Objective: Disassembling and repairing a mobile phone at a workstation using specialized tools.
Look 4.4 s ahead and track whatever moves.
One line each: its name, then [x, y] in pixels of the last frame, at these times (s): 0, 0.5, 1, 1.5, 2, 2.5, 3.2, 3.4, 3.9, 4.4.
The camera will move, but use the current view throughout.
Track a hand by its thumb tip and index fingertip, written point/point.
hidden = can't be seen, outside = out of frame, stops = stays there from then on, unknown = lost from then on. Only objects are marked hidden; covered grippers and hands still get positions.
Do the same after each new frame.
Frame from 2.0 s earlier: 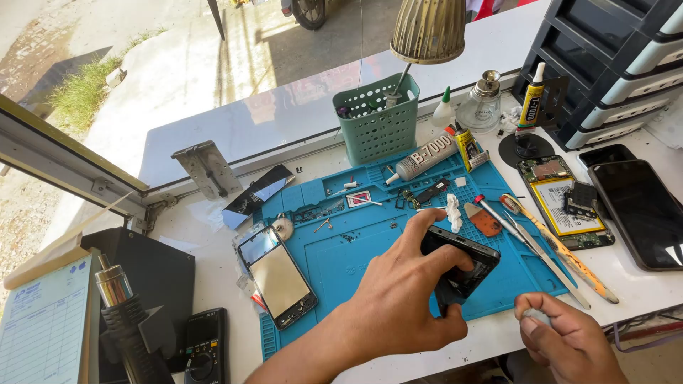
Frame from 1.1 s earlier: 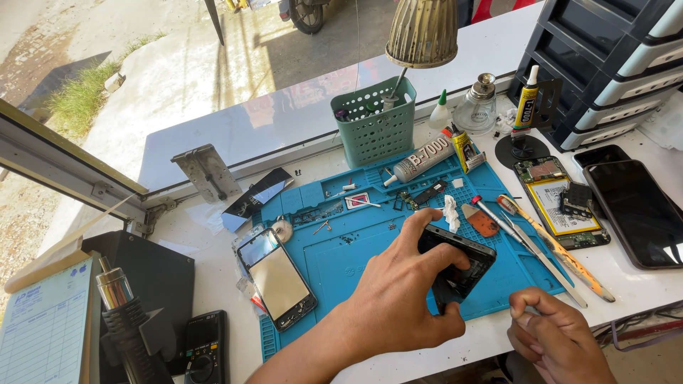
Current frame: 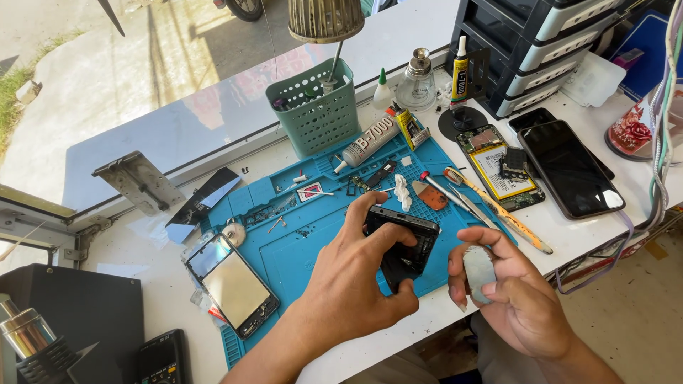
black smartphone body: [410, 243] [409, 246] [408, 248] [402, 240] [411, 234] [413, 235] [424, 235] [422, 234] [408, 226] [413, 234]
dark phone back cover with round cutout: [395, 272] [395, 271] [395, 271] [388, 258] [393, 257] [400, 258] [417, 261] [415, 260] [400, 252] [406, 260]
thin metal pry card: [479, 273] [480, 275] [467, 280] [475, 275] [452, 284] [446, 294] [453, 303] [452, 302] [449, 292] [438, 301]
left hand: [409, 289]/[411, 244] [413, 287]/[406, 245] [417, 285]/[400, 245] [434, 263]/[380, 229] [420, 270]/[390, 219] [427, 269]/[393, 221] [436, 270]/[396, 228] [436, 269]/[395, 228] [424, 257]/[382, 220] [434, 262]/[390, 228]
right hand: [487, 291]/[460, 238] [472, 266]/[483, 252] [493, 298]/[458, 250] [459, 283]/[456, 273] [434, 284]/[440, 276] [429, 284]/[434, 288] [436, 290]/[435, 288] [437, 290]/[442, 292] [435, 287]/[433, 289] [424, 292]/[422, 277]

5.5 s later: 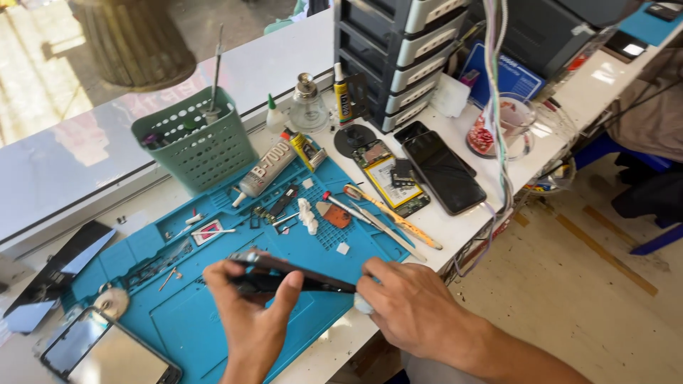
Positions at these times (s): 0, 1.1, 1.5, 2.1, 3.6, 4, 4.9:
black smartphone body: [299, 275] [264, 286] [258, 285] [259, 281] stops
dark phone back cover with round cutout: [267, 290] [268, 303] [261, 296] [228, 321] [217, 306] [214, 303] [212, 300]
thin metal pry card: [363, 303] [316, 294] [307, 293] [332, 271] [345, 276] [349, 273] [353, 272]
left hand: [293, 273]/[244, 272] [230, 292]/[233, 321] [238, 293]/[235, 303] [316, 286]/[303, 282] [303, 278]/[303, 281] stops
right hand: [371, 305]/[372, 297] [346, 286]/[338, 297] [325, 288]/[331, 295] [340, 268]/[344, 272] [342, 267]/[333, 267] [337, 267]/[329, 271] [332, 268]/[331, 275]

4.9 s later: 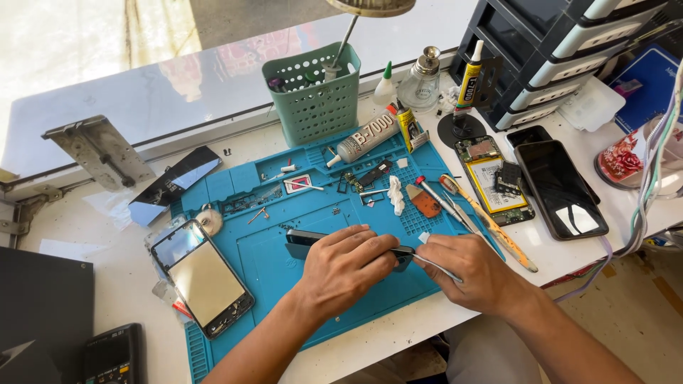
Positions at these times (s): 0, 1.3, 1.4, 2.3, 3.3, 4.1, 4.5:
thin metal pry card: [440, 268] [434, 268] [433, 269] [438, 277] [433, 281] [450, 260] [455, 246]
left hand: [396, 254]/[394, 258] [396, 256]/[396, 260] [395, 255]/[395, 261] [398, 255]/[410, 256] [402, 261]/[407, 264] [402, 275]/[398, 271] [402, 279]/[406, 266]
right hand: [419, 256]/[413, 263] [422, 260]/[419, 265] [419, 259]/[419, 266] [417, 267]/[416, 266] [417, 269]/[422, 272] [432, 261]/[416, 263] [441, 249]/[422, 239]

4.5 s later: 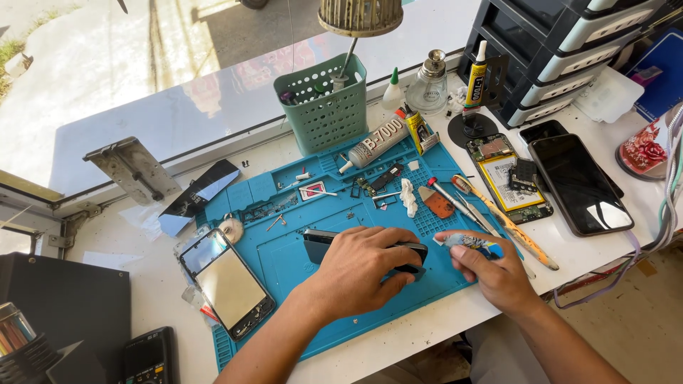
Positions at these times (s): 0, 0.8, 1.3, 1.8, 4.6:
right hand: [455, 248]/[436, 239] [456, 243]/[445, 251] unknown

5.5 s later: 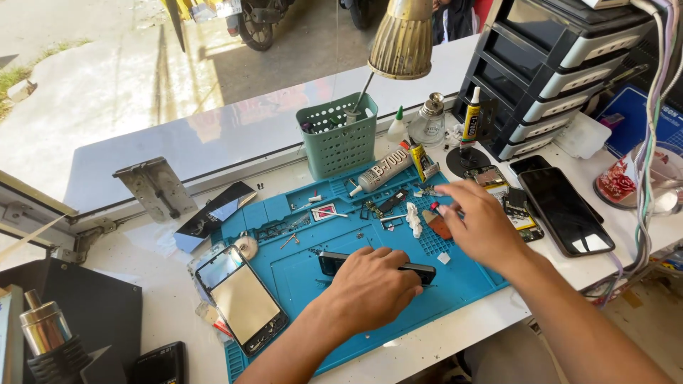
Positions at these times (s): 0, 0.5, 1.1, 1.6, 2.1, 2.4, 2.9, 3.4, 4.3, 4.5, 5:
black smartphone body: [376, 267] [394, 229] [385, 273] [386, 285] [387, 290] [384, 283] [389, 284] [394, 269] [386, 300] [389, 290] [394, 283]
dark phone back cover with round cutout: [333, 269] [408, 260] [394, 277] [429, 293] [448, 303] [478, 308] [464, 287] [364, 326] [263, 209] stops
left hand: [420, 291]/[412, 289] [405, 240]/[412, 226] [376, 271]/[363, 226] [384, 277]/[358, 234] [383, 281]/[368, 236] [380, 276]/[364, 233] [387, 278]/[378, 232] [379, 273]/[377, 237] [390, 277]/[385, 239] stops
right hand: [444, 207]/[436, 187] [390, 313]/[419, 240] [377, 330]/[390, 250] [430, 340]/[405, 277] [460, 349]/[424, 279] [494, 353]/[449, 285] [453, 306]/[425, 306] [383, 327]/[371, 282] [276, 176]/[269, 171] [290, 166]/[281, 152] [434, 243]/[424, 225]

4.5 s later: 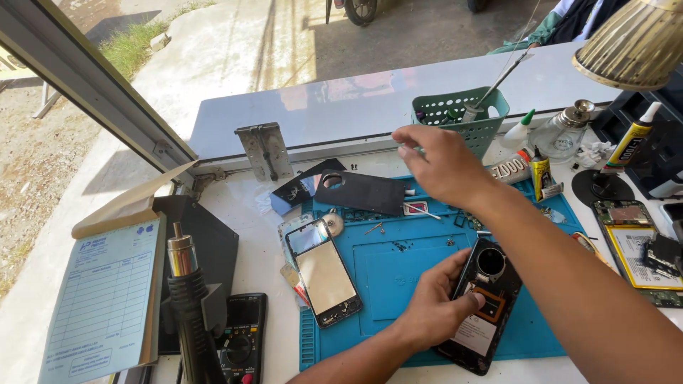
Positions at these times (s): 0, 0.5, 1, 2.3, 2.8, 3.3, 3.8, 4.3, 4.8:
black smartphone body: [480, 306] [487, 301] [486, 300] [485, 307] [478, 299] [476, 298] [475, 300] [475, 303] [463, 282]
left hand: [485, 293]/[480, 245] [486, 289]/[483, 249] [482, 287]/[480, 249] [490, 306]/[497, 297] [485, 295]/[493, 282] [482, 293]/[490, 276] [485, 296]/[490, 277] [485, 297]/[489, 281] [461, 272]/[471, 254]
right hand: [404, 152]/[395, 136] [550, 271]/[538, 248] [537, 296]/[535, 263] [520, 302]/[511, 304] [515, 292]/[502, 273] [508, 287]/[498, 278] [503, 287]/[507, 294] [503, 286]/[514, 296] [484, 314]/[481, 301]

